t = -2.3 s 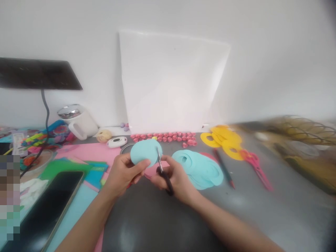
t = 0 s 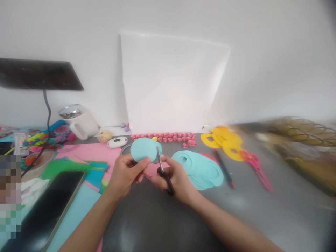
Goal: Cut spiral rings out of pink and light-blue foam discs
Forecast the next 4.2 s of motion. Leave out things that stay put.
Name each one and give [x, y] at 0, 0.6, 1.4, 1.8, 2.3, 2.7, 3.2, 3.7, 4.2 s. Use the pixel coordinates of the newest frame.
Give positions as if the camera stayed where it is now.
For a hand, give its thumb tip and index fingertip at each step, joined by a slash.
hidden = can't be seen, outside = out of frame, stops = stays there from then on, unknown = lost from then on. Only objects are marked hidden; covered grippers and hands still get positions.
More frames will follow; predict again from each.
right hand: [150, 179]/[157, 167] [150, 184]/[158, 165] [148, 185]/[157, 169] [146, 191]/[154, 167] [147, 189]/[154, 166] [146, 188]/[156, 169] [146, 193]/[151, 165] [148, 186]/[154, 167] [148, 185]/[155, 170]

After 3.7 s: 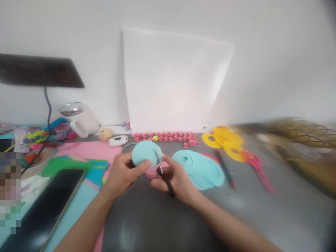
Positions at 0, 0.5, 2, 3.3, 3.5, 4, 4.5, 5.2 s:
left hand: [150, 161]/[138, 171] [149, 159]/[142, 171] [152, 163]/[143, 174] [150, 160]/[145, 169] [152, 162]/[143, 175] [152, 164]/[143, 175] [150, 160]/[143, 168] [154, 164]/[145, 181]

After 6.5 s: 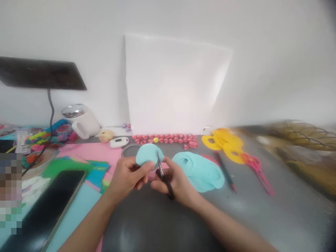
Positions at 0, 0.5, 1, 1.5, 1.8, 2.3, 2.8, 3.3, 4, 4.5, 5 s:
left hand: [153, 163]/[143, 180] [151, 163]/[144, 177] [147, 158]/[143, 171] [153, 163]/[145, 181] [152, 162]/[144, 180] [147, 158]/[141, 176] [152, 163]/[144, 182] [150, 161]/[143, 180] [151, 161]/[145, 177] [152, 163]/[145, 180] [148, 160]/[141, 176]

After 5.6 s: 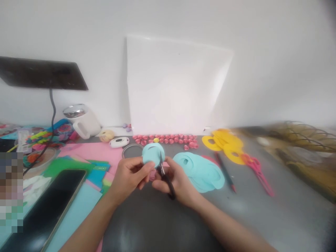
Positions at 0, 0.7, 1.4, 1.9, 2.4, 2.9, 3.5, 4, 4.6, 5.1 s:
left hand: [153, 163]/[144, 180] [149, 159]/[142, 175] [154, 164]/[145, 182] [152, 161]/[143, 179] [152, 163]/[145, 178] [153, 162]/[146, 182] [147, 158]/[142, 175] [150, 162]/[143, 178] [149, 159]/[143, 176] [151, 162]/[144, 178]

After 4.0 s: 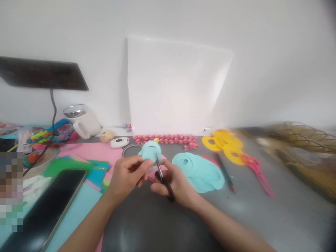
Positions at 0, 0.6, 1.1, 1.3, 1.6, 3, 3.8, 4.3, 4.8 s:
light-blue foam disc: [151, 152] [154, 151] [151, 152] [150, 152] [151, 152] [156, 156] stops
left hand: [150, 162]/[143, 178] [149, 160]/[142, 176] [151, 162]/[143, 178] [152, 164]/[143, 181] [151, 163]/[142, 180] [149, 162]/[146, 175] [151, 161]/[145, 175] [150, 162]/[149, 171] [145, 158]/[145, 166]

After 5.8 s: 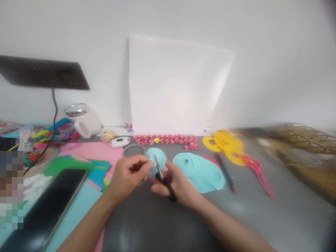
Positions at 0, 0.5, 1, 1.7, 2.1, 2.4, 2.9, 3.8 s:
black-handled scissors: [162, 178] [162, 178] [179, 163] [194, 151] [213, 173] [211, 163] [173, 153] [162, 171]
light-blue foam disc: [155, 159] [156, 164] [166, 158] [187, 173] stops
pink foam disc: [154, 176] [154, 176] [154, 176] [159, 173] [157, 168] [146, 158] [152, 150] [140, 145]
small light-blue foam offcut: hidden hidden [154, 194] [154, 224] stops
left hand: [152, 163]/[149, 172] [151, 162]/[149, 170] [153, 197]/[146, 201] [153, 181]/[158, 168] [150, 164]/[156, 167] [143, 154]/[149, 150] [148, 156]/[149, 149] [141, 150]/[139, 151]
right hand: [149, 194]/[154, 171] [151, 186]/[155, 174] [167, 167]/[167, 158] [182, 152]/[187, 158] [203, 173]/[215, 184] [200, 169]/[196, 161] [160, 154]/[162, 151] [149, 184]/[151, 165]

